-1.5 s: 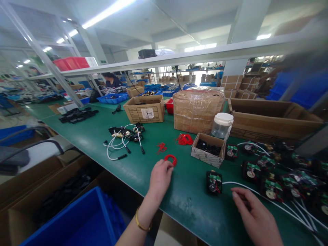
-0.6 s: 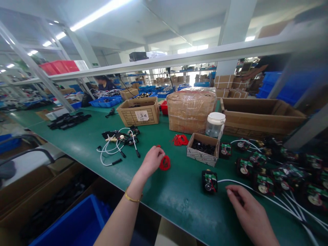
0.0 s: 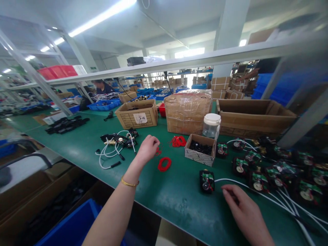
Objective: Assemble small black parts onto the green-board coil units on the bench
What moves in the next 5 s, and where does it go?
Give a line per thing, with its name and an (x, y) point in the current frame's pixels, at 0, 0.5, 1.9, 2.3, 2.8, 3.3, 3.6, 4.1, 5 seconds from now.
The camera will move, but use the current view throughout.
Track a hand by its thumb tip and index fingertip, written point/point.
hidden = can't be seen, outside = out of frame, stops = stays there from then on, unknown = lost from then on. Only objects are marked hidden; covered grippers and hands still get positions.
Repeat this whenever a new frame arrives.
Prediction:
left hand: (159, 145)/(160, 147) (178, 154)/(175, 155) (203, 186)/(204, 181) (209, 200)/(208, 194) (207, 201)/(212, 202) (203, 181)/(207, 184) (201, 178)/(205, 181) (201, 171)/(204, 175) (203, 169)/(204, 171)
right hand: (223, 192)/(222, 192) (217, 186)/(212, 185) (215, 195)/(209, 190) (215, 206)/(213, 210) (219, 199)/(217, 205) (217, 185)/(216, 189) (215, 182)/(214, 187) (214, 180)/(214, 184) (214, 175)/(213, 178)

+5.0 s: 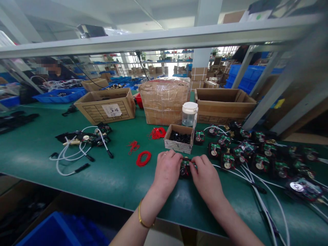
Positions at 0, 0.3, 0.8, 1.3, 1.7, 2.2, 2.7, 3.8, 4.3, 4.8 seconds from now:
left hand: (181, 159)/(183, 160) (180, 158)/(183, 159) (180, 158)/(183, 159) (180, 159)/(183, 160) (178, 159)/(183, 159) (179, 160)/(183, 159) (180, 160)/(183, 159) (179, 177)/(183, 159) (180, 178)/(184, 160) (179, 179)/(184, 161)
right hand: (192, 162)/(191, 166) (192, 162)/(191, 162) (190, 159)/(188, 161) (189, 159)/(189, 161) (190, 159)/(189, 161) (189, 159)/(189, 161) (189, 160)/(190, 161) (192, 177)/(188, 160) stops

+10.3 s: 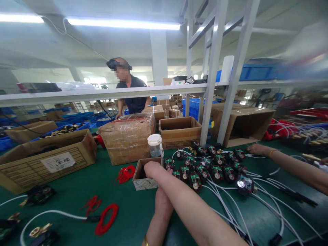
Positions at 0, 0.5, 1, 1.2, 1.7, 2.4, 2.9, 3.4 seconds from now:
right hand: (144, 177)/(145, 172) (143, 169)/(145, 165) (179, 170)/(175, 170) (184, 175)/(181, 174) (185, 175)/(184, 176) (180, 177)/(180, 178) stops

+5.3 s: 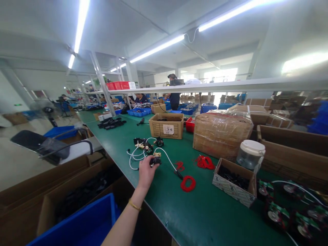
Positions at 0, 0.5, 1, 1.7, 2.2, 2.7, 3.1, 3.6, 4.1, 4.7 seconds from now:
black coil unit with green board and white cable: (155, 160) (148, 151) (225, 230) (235, 231) (243, 227) (240, 226) (241, 218) stops
left hand: (157, 164)/(155, 158) (151, 156)/(142, 146) (217, 229)/(235, 234) (223, 233)/(231, 201) (236, 242)/(244, 211) (230, 225)/(248, 210) (222, 225)/(241, 200) (239, 234)/(248, 206) (242, 235)/(247, 206) (243, 231)/(247, 207)

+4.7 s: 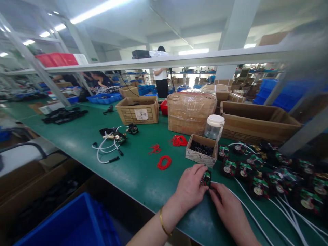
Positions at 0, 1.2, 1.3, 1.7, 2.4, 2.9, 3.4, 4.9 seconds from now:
left hand: (207, 187)/(210, 170) (165, 157)/(166, 161) (166, 158)/(166, 160) (172, 166)/(173, 169) (199, 178)/(195, 177) (202, 190)/(200, 189) (198, 188)/(198, 189) (199, 176)/(203, 176)
right hand: (211, 190)/(207, 188) (212, 190)/(210, 186) (213, 190)/(210, 186) (214, 188)/(210, 185) (214, 189)/(203, 189) (214, 188)/(208, 188) (213, 197)/(205, 200) (210, 178)/(208, 183)

